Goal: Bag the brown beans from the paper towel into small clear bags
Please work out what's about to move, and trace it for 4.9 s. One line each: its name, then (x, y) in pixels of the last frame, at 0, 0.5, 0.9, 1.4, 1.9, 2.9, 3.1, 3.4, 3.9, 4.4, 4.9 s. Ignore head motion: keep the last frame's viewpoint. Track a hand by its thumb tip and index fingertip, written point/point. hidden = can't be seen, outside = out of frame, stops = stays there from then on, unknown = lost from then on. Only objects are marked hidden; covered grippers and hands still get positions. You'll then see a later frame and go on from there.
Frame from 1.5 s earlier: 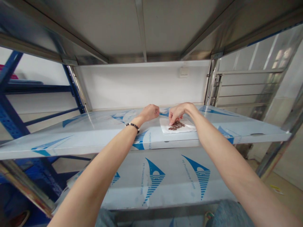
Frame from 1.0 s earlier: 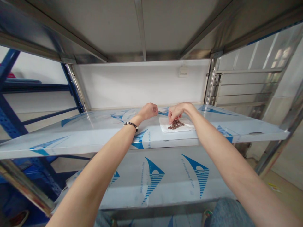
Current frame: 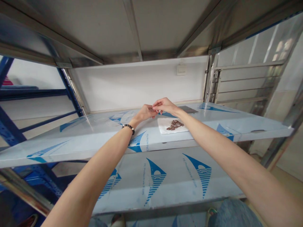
right hand: (152, 109)/(153, 108) (155, 102)/(156, 103) (168, 119)/(171, 118) (176, 122)/(176, 123) (160, 108)/(161, 108) (153, 109)/(154, 109) (153, 109)/(154, 110) (155, 104)/(157, 107) (166, 120)/(167, 119) (170, 125)/(172, 121) (164, 115)/(166, 115)

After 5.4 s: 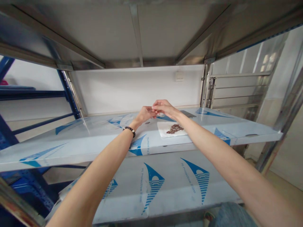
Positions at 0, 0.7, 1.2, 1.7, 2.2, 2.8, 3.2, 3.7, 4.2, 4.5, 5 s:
right hand: (151, 108)/(154, 108) (151, 105)/(153, 109) (165, 123)/(168, 121) unknown

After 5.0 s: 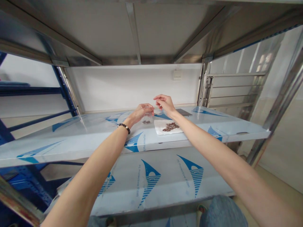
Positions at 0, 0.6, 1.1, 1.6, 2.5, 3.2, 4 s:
left hand: (156, 110)/(153, 111) (156, 111)/(153, 112) (157, 111)/(154, 112) (157, 112)/(154, 113) (159, 112)/(156, 113) (161, 113)/(160, 115) (160, 111)/(158, 110)
right hand: (155, 101)/(154, 101) (169, 125)/(174, 122) (171, 127)/(177, 124) (172, 127)/(176, 123) (162, 102)/(166, 103) (154, 108)/(157, 109) (154, 108)/(155, 109)

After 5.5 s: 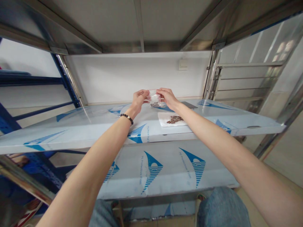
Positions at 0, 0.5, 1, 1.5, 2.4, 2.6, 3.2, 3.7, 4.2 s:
small clear plastic bag: (154, 98) (155, 99) (155, 99) (155, 100) (156, 103) (157, 103) (155, 104) (154, 104) (137, 94)
left hand: (150, 91)/(149, 95) (150, 92)/(148, 94) (151, 93)/(149, 95) (151, 92)/(149, 95) (154, 96)/(155, 98) (154, 97)/(154, 99) (153, 96)/(152, 100) (153, 95)/(152, 99) (134, 88)/(133, 91)
right hand: (154, 91)/(158, 94) (155, 89)/(159, 93) (154, 91)/(159, 94) (155, 90)/(160, 93) (152, 94)/(155, 97) (152, 95)/(156, 98) (153, 95)/(155, 100) (153, 95)/(153, 100) (160, 88)/(159, 91)

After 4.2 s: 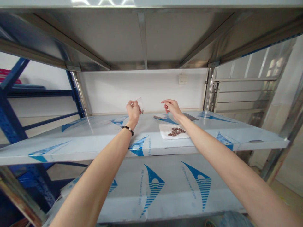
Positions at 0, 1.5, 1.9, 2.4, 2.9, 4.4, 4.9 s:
small clear plastic bag: (140, 106) (160, 117) stops
small clear plastic bag: hidden hidden hidden (132, 118) (133, 118) (156, 114) (161, 113)
left hand: (137, 101)/(137, 104) (152, 112)/(153, 114) (151, 112)/(153, 115) (132, 121)/(128, 119) (128, 120)/(129, 118) (157, 112)/(159, 106) (160, 113)/(160, 103)
right hand: (162, 101)/(161, 104) (166, 127)/(167, 124) (169, 128)/(171, 126) (169, 125)/(169, 125) (169, 123)/(168, 124) (155, 112)/(156, 116) (160, 110)/(161, 113)

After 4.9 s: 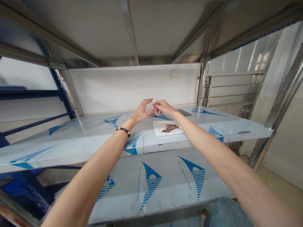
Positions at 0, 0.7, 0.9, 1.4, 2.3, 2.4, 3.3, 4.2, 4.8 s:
small clear plastic bag: (155, 110) (148, 110) (148, 112) (146, 113) (150, 119) (149, 116) (149, 121) stops
left hand: (154, 110)/(154, 100) (148, 109)/(149, 110) (150, 111)/(151, 111) (145, 113)/(145, 113) (150, 117)/(153, 116) (147, 116)/(150, 115) (150, 118)/(153, 118) stops
right hand: (153, 107)/(154, 110) (150, 107)/(146, 109) (151, 110)/(145, 112) (150, 114)/(142, 114) (152, 122)/(152, 120) (152, 117)/(153, 117) (164, 126)/(166, 124) (157, 114)/(157, 113) (170, 126)/(172, 126)

